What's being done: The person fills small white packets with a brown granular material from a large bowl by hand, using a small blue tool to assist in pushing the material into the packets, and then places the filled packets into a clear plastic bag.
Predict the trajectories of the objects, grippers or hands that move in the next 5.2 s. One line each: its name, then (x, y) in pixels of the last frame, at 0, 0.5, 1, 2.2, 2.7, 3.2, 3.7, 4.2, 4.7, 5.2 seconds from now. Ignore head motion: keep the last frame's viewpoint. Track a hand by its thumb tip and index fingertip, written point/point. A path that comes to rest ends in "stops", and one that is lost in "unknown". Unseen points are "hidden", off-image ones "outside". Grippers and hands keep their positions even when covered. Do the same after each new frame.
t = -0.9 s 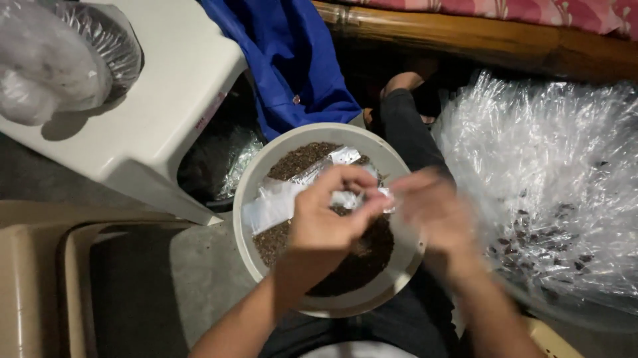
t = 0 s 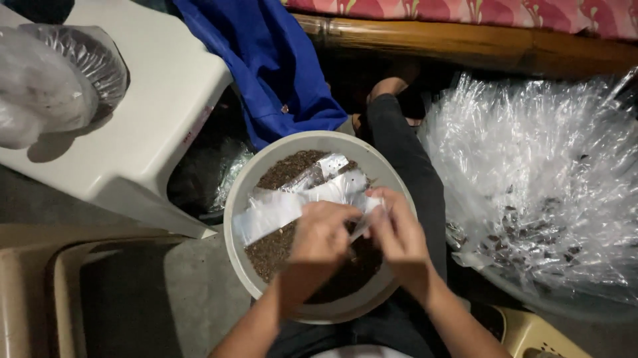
small blue scoop: hidden (394, 207) (383, 238) (342, 227) (418, 184) (411, 196) (406, 206) (402, 213) (382, 240) (372, 217)
narrow clear plastic packet: (363, 221) (368, 215) (349, 204) hidden hidden hidden hidden hidden hidden hidden
narrow clear plastic packet: hidden hidden hidden (305, 221) (353, 227) (368, 210) (361, 220) (372, 219) (345, 200) (520, 193)
left hand: (344, 221)/(358, 212) (360, 228)/(364, 221) (315, 154)/(317, 163) (322, 200)/(296, 193) (373, 227)/(364, 216) (385, 226)/(377, 192) (346, 212)/(357, 203) (366, 227)/(366, 215) (324, 162)/(327, 169) (368, 205)/(372, 203)
right hand: (361, 211)/(361, 201) (371, 215)/(370, 211) (364, 226)/(364, 231) (335, 230)/(337, 237) (413, 181)/(395, 189) (391, 204)/(383, 203) (365, 213)/(358, 215) (372, 220)/(370, 213) (367, 231)/(365, 238) (523, 209)/(528, 204)

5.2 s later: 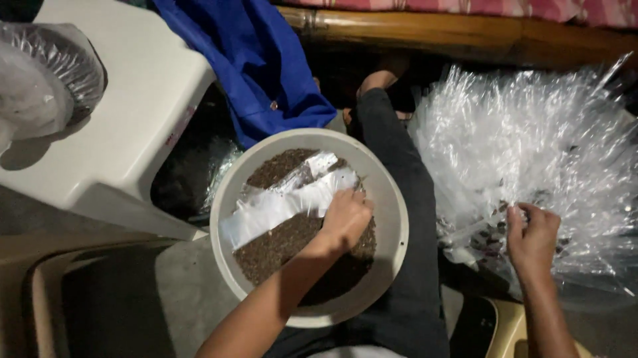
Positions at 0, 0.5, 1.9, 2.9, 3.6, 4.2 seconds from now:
small blue scoop: (364, 223) (354, 201) hidden (345, 220) (344, 219) (339, 217)
narrow clear plastic packet: (363, 197) (341, 204) (358, 203) (332, 212) (335, 203) (303, 231)
left hand: (361, 209)/(365, 207) (355, 192)/(362, 185) (337, 212)/(339, 209) (319, 199)/(320, 193) (339, 187)/(337, 179) (312, 233)/(298, 230)
right hand: (516, 210)/(521, 204) (340, 207)/(335, 198) (376, 198)/(373, 194) (342, 209)/(340, 211) (334, 214)/(332, 204) (332, 221)/(326, 232)

